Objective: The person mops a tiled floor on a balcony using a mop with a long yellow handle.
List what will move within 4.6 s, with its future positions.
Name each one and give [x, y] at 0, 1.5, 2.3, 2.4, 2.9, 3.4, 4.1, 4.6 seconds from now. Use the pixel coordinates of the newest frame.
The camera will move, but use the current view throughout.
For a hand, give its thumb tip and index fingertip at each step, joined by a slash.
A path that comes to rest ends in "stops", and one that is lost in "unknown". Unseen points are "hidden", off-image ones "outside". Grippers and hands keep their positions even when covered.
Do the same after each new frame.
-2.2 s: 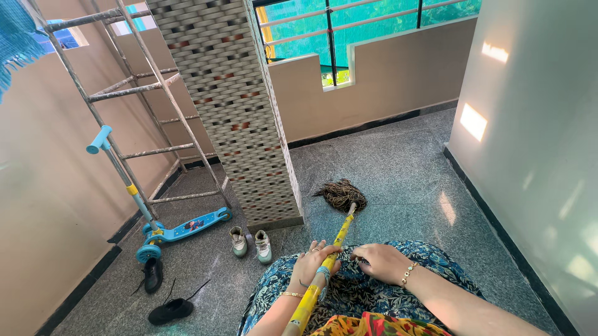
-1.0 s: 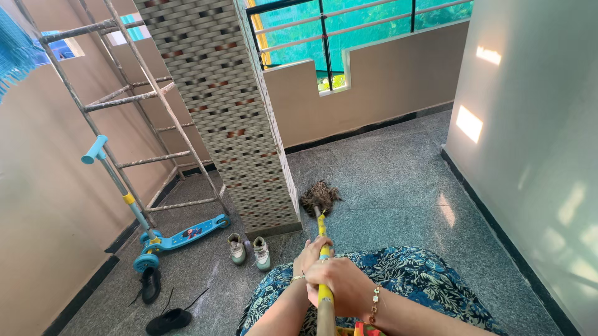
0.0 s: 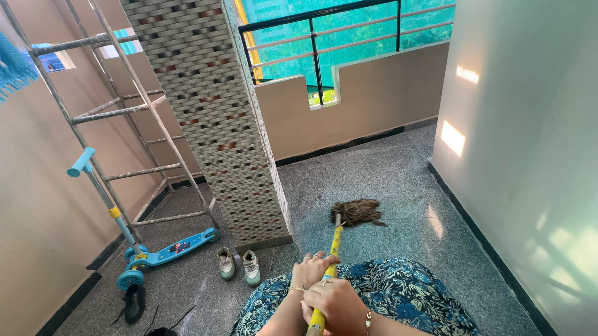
string mop with yellow handle: [335, 245] [328, 246] [345, 246] [358, 247] [371, 249] [316, 245] [343, 252] [345, 252]
left hand: [334, 274]/[337, 260] [332, 274]/[329, 261] [348, 283]/[347, 263] [358, 290]/[357, 272] [361, 289]/[358, 278] [310, 266]/[309, 260] [339, 296]/[340, 284] [361, 290]/[351, 282]
right hand: [305, 308]/[315, 307] [296, 311]/[299, 305] [309, 321]/[314, 313] [309, 321]/[315, 313] [308, 310]/[308, 311] [327, 295]/[319, 265] [338, 297]/[337, 262] [340, 280]/[339, 268]

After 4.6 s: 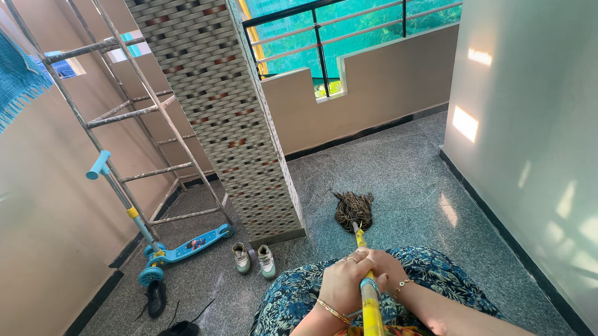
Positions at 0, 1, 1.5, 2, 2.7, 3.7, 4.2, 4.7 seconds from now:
string mop with yellow handle: [362, 243] [351, 244] [347, 255] [345, 249] [338, 250] [351, 265] [340, 253] [358, 251]
left hand: [381, 279]/[370, 271] [361, 276]/[354, 265] [348, 275]/[337, 272] [354, 274]/[335, 240] [342, 265]/[315, 234] [369, 300]/[351, 256] [347, 270]/[332, 240] [375, 307]/[386, 282]
right hand: [358, 270]/[356, 259] [365, 275]/[356, 251] [359, 287]/[353, 252] [357, 292]/[349, 253] [355, 291]/[346, 253] [359, 273]/[344, 239] [364, 287]/[350, 252] [355, 292]/[346, 256]

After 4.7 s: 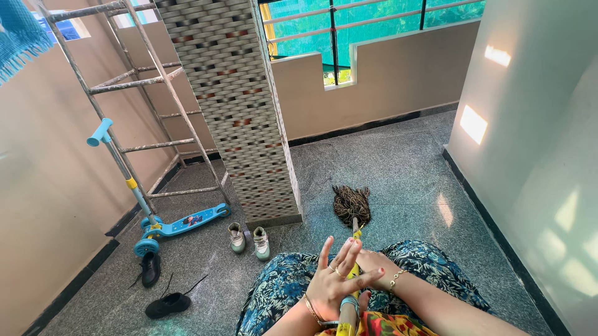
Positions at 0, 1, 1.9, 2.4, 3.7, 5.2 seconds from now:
string mop with yellow handle: [356, 238] [372, 257] [335, 243] [354, 234] [341, 244] [346, 238]
left hand: [369, 293]/[384, 270] [359, 274]/[366, 262] [382, 301]/[386, 286] [374, 288]/[384, 261] [366, 307]/[373, 287] [349, 288]/[351, 277]
right hand: [349, 278]/[343, 243] [372, 268]/[380, 257] [345, 274]/[339, 266] [352, 258]/[355, 245] [347, 263]/[342, 258] [342, 261]/[340, 234]

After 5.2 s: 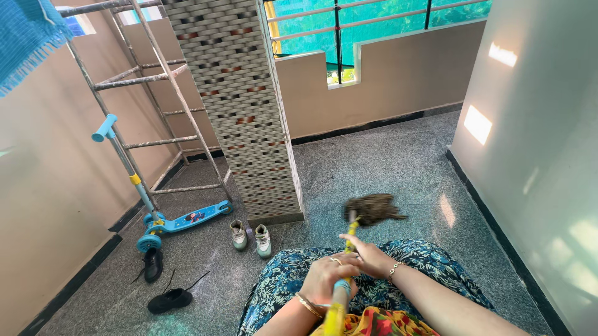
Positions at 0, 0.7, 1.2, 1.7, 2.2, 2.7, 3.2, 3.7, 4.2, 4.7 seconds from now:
string mop with yellow handle: [350, 238] [334, 241] [362, 232] [361, 257] [369, 233] [352, 238] [366, 256] [371, 253] [346, 239] [353, 235]
left hand: [353, 287]/[355, 276] [368, 298]/[378, 281] [356, 282]/[362, 268] [348, 267]/[350, 247] [360, 276]/[361, 262] [366, 289]/[363, 283] [362, 282]/[362, 266] [362, 277]/[364, 260] [384, 300]/[373, 290] [377, 286]/[371, 284]
right hand: [345, 260]/[344, 234] [340, 272]/[337, 266] [351, 257]/[353, 251] [368, 259]/[370, 256] [351, 254]/[356, 249] [348, 271]/[350, 265] [367, 258]/[368, 256] [373, 256]/[377, 250] [349, 264]/[348, 258] [353, 256]/[350, 250]

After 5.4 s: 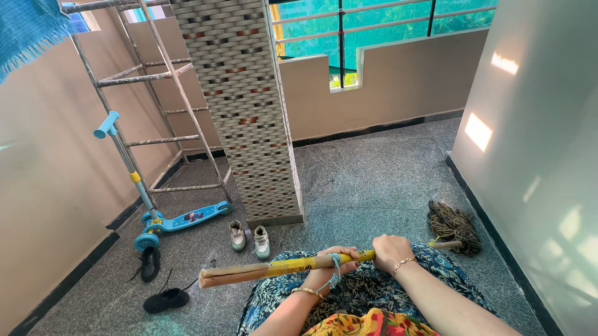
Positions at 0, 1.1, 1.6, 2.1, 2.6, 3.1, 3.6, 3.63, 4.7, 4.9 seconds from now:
string mop with yellow handle: [369, 255] [358, 238] [363, 253] [366, 251] [340, 240] [343, 239] [361, 258] [361, 258] [349, 235] [339, 238]
left hand: [358, 266]/[356, 259] [359, 290]/[365, 281] [353, 273]/[356, 262] [358, 264]/[356, 254] [369, 299]/[372, 281] [365, 291]/[365, 280] [360, 281]/[360, 273] [359, 280]/[360, 272] [353, 290]/[352, 280] [358, 299]/[352, 288]
right hand: [378, 254]/[381, 252] [355, 258]/[356, 255] [364, 255]/[369, 248] [376, 249]/[375, 248] [347, 263]/[344, 259] [344, 264]/[346, 259] [360, 257]/[365, 252] [361, 258]/[365, 252] [342, 257]/[345, 256] [334, 263]/[333, 262]

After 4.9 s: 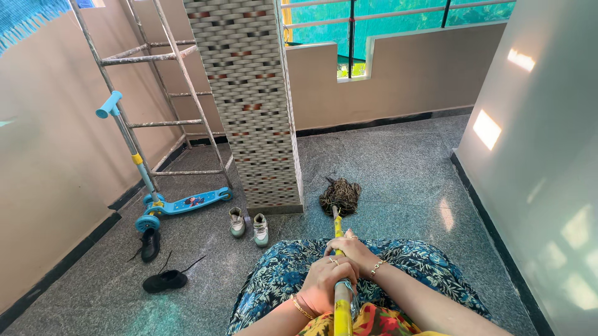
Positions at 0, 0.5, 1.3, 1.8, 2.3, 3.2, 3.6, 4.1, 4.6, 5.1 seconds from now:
string mop with yellow handle: [338, 231] [348, 237] [366, 253] [371, 236] [330, 241] [375, 234] [363, 250] [365, 245] [339, 230] [352, 241]
left hand: [353, 294]/[349, 283] [369, 296]/[362, 290] [358, 268]/[356, 258] [362, 281]/[358, 276] [369, 311]/[375, 300] [366, 278]/[371, 268] [343, 262]/[347, 250] [346, 270]/[357, 259] [360, 278]/[358, 267] [333, 264]/[344, 260]
right hand: [332, 256]/[331, 254] [341, 266]/[345, 263] [367, 258]/[372, 257] [356, 260]/[362, 253] [336, 266]/[335, 263] [364, 250]/[365, 243] [372, 250]/[374, 250] [362, 243]/[368, 241] [343, 251]/[340, 243] [357, 237]/[357, 234]

